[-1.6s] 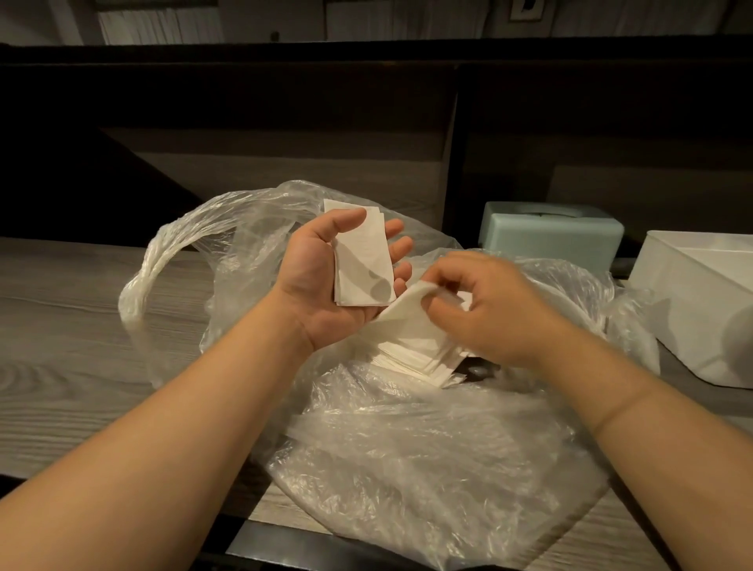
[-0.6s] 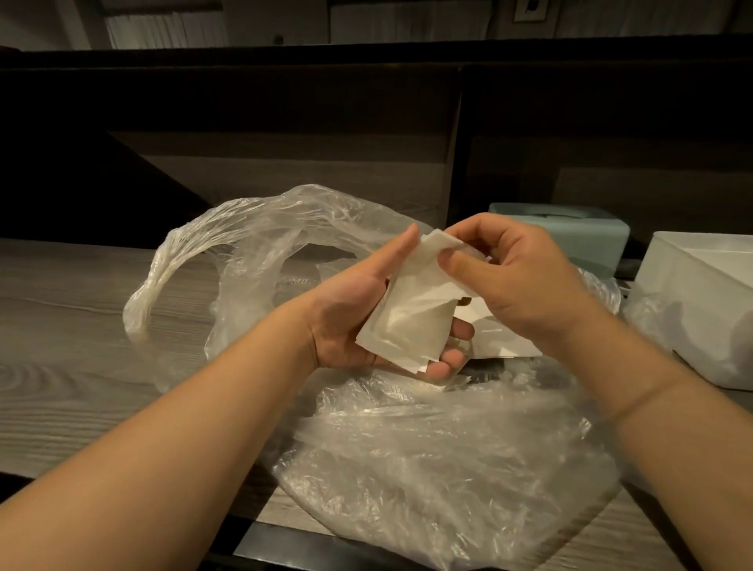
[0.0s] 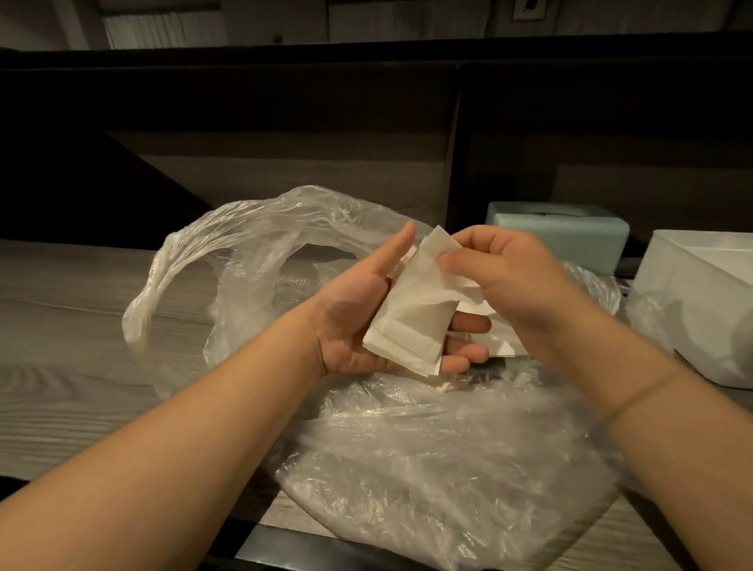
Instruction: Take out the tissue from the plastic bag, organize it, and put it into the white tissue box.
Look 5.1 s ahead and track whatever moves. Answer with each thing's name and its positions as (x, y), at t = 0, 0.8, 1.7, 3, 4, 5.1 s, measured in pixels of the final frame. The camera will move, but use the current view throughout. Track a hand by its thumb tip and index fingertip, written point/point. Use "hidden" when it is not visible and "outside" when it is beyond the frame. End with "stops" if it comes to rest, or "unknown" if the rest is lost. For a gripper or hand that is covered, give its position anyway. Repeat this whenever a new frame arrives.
stack of white tissues: (394, 345) (389, 284) (386, 282) (372, 275) (371, 272) (391, 290)
folded white tissue: hidden hidden (430, 351) (420, 355) (416, 311) hidden
left hand: (423, 225)/(484, 299) (404, 238)/(441, 265) (411, 245)/(430, 259) (392, 241)/(417, 251) (393, 240)/(419, 255) (422, 246)/(449, 270)
right hand: (440, 256)/(432, 262) (382, 327)/(395, 297) (415, 270)/(430, 228) (421, 351)/(410, 346) (423, 300)/(418, 290) (467, 242)/(446, 237)

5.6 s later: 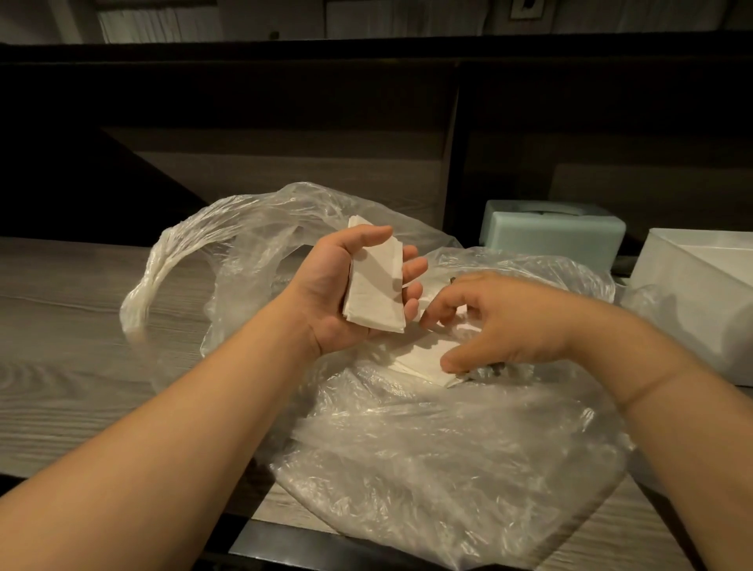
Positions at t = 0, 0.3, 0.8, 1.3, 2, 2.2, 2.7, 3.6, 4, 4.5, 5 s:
stack of white tissues: (375, 279) (375, 278) (375, 279) (375, 279) (375, 288) (377, 308) (401, 300) (386, 286) (378, 282) (367, 282) (390, 306)
folded white tissue: (424, 358) (424, 358) (419, 358) (422, 346) (411, 297) (412, 305) (404, 300) (388, 289) (395, 293) (414, 269) (413, 303)
left hand: (398, 240)/(424, 255) (400, 239)/(426, 255) (399, 240)/(425, 255) (396, 241)/(423, 255) (429, 246)/(464, 277) (425, 231)/(467, 307) (435, 243)/(461, 288) (395, 222)/(438, 262) (397, 228)/(430, 267) (398, 230)/(427, 258) (431, 224)/(480, 282)
right hand: (437, 361)/(419, 324) (437, 385)/(407, 346) (413, 349)/(408, 352) (419, 343)/(414, 340) (447, 260)/(432, 247) (439, 264)/(430, 254) (430, 247)/(431, 206) (378, 333)/(380, 289) (397, 300)/(384, 281) (450, 243)/(446, 244) (426, 255)/(425, 263)

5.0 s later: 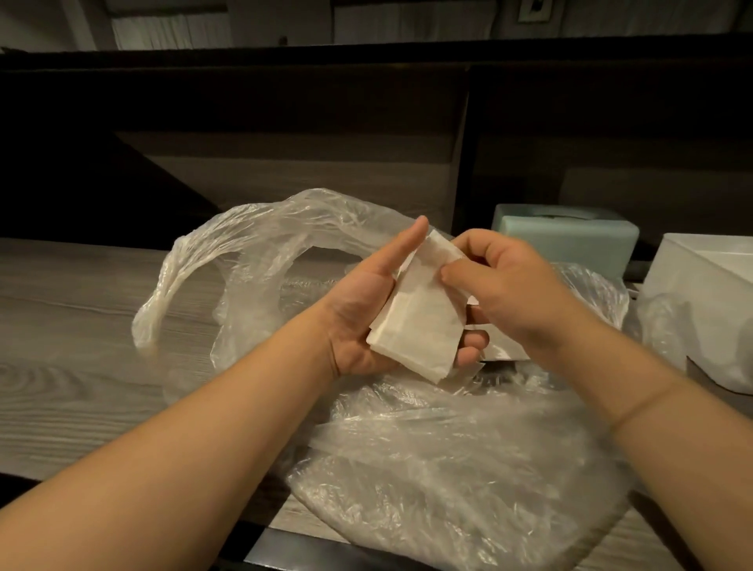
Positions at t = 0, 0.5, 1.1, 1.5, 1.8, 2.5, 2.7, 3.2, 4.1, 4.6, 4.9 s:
stack of white tissues: (400, 312) (405, 294) (411, 319) (385, 280) (381, 276) (382, 278) (382, 278) (380, 277) (392, 319) (390, 311) (390, 309)
folded white tissue: hidden hidden hidden (434, 369) (434, 369) (433, 368) (431, 365) (423, 331) (444, 313) (463, 303) (455, 338)
left hand: (443, 230)/(492, 288) (409, 212)/(467, 277) (455, 319)/(484, 316) (406, 238)/(441, 252) (399, 232)/(434, 246) (401, 236)/(436, 252) (401, 236)/(435, 253) (399, 240)/(431, 255) (433, 236)/(475, 274) (416, 246)/(451, 280) (412, 246)/(445, 289)
right hand: (437, 261)/(435, 268) (391, 339)/(395, 277) (417, 281)/(409, 270) (449, 309)/(436, 301) (442, 391)/(416, 365) (445, 378)/(422, 363) (435, 380)/(412, 349) (442, 306)/(421, 304) (441, 253)/(437, 249) (477, 251)/(449, 255) (439, 304)/(430, 279)

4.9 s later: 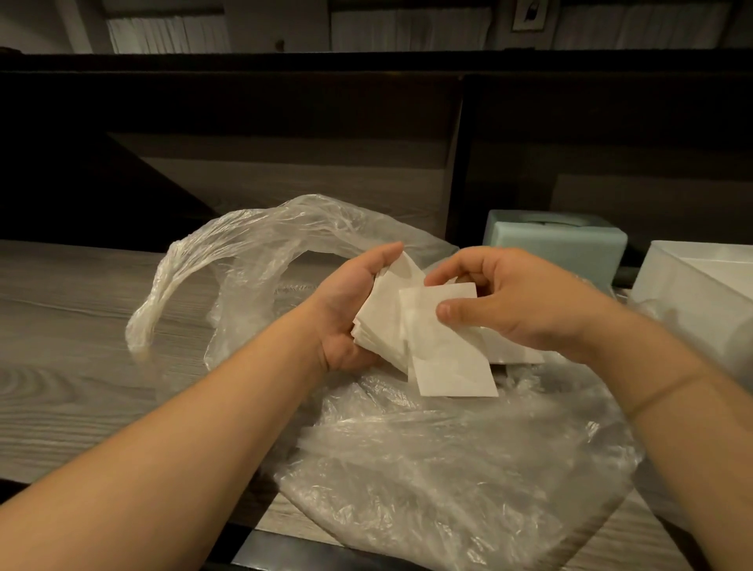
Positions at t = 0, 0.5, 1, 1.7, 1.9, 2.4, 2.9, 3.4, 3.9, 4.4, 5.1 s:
stack of white tissues: (384, 313) (386, 312) (403, 312) (372, 267) (369, 265) (361, 260) (358, 258) (346, 254) (349, 256) (366, 270) (399, 309)
folded white tissue: (447, 341) (450, 340) (447, 298) hidden hidden hidden hidden hidden hidden hidden hidden
folded white tissue: hidden hidden hidden hidden hidden hidden (392, 349) (416, 314) (409, 334) (449, 303) (412, 283)
left hand: (405, 251)/(438, 293) (422, 248)/(444, 288) (416, 232)/(468, 279) (384, 220)/(422, 242) (378, 220)/(414, 239) (370, 215)/(405, 231) (365, 214)/(403, 231) (346, 207)/(386, 223) (353, 212)/(392, 226) (402, 248)/(401, 251) (421, 230)/(468, 284)
right hand: (431, 308)/(423, 284) (427, 300)/(423, 290) (439, 266)/(427, 270) (387, 372)/(388, 338) (377, 379)/(370, 331) (378, 370)/(379, 389) (375, 365)/(364, 346) (402, 324)/(406, 281) (399, 332)/(398, 312) (458, 276)/(444, 259) (428, 264)/(431, 216)

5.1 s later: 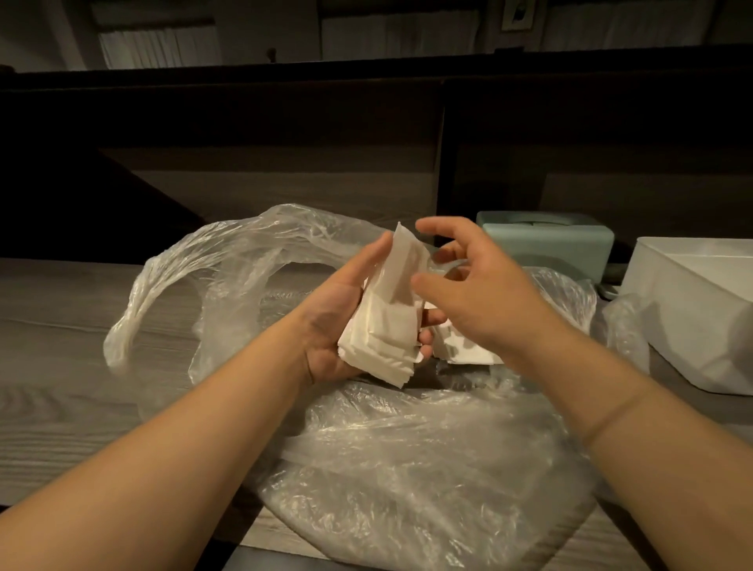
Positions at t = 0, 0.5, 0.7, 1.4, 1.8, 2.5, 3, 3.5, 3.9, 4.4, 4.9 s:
stack of white tissues: (384, 316) (380, 321) (378, 321) (376, 304) (333, 259) (339, 264) (348, 274) (377, 303) (379, 310) (380, 315) (404, 329)
folded white tissue: (397, 288) (415, 268) (417, 259) hidden hidden hidden hidden hidden hidden hidden hidden
folded white tissue: hidden hidden hidden hidden (340, 348) (375, 333) (402, 293) (388, 294) hidden hidden hidden
left hand: (402, 235)/(452, 288) (396, 235)/(447, 285) (396, 234)/(440, 285) (400, 243)/(446, 274) (333, 208)/(378, 225) (343, 212)/(385, 234) (368, 232)/(409, 250) (377, 224)/(432, 274) (390, 239)/(432, 277) (407, 247)/(447, 286) (454, 272)/(486, 306)
right hand: (411, 269)/(413, 221) (444, 218)/(433, 219) (452, 211)/(442, 207) (445, 233)/(439, 220) (352, 367)/(345, 317) (390, 321)/(389, 332) (414, 277)/(406, 280) (410, 270)/(409, 265) (393, 268)/(401, 248) (413, 253)/(416, 242) (418, 309)/(412, 280)

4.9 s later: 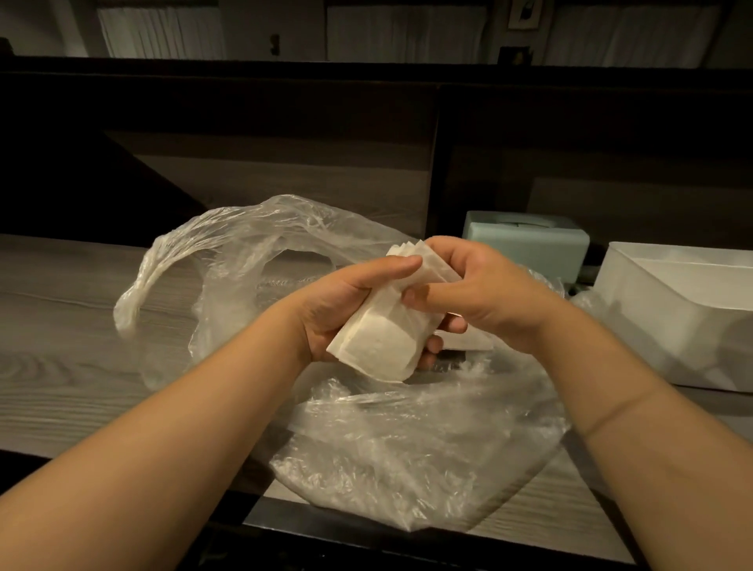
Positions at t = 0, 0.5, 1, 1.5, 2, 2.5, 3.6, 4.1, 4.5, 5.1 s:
stack of white tissues: (388, 314) (581, 311) (707, 417) (689, 411) (708, 425) (704, 425) (715, 436) (720, 448) (715, 408) (705, 423)
left hand: (433, 265)/(462, 297) (576, 340)/(561, 304) (726, 440)/(692, 407) (705, 440)/(667, 359) (737, 464)/(697, 373) (728, 475)/(662, 352) (712, 466)/(687, 409) (710, 461)/(656, 326) (716, 421)/(677, 364) (729, 450)/(696, 401)
right hand: (402, 297)/(398, 272) (607, 312)/(599, 281) (744, 428)/(750, 378) outside (743, 456)/outside outside/(748, 322) (744, 464)/(731, 416) (682, 427)/(670, 411) (718, 378)/(710, 338) (752, 444)/(748, 388)

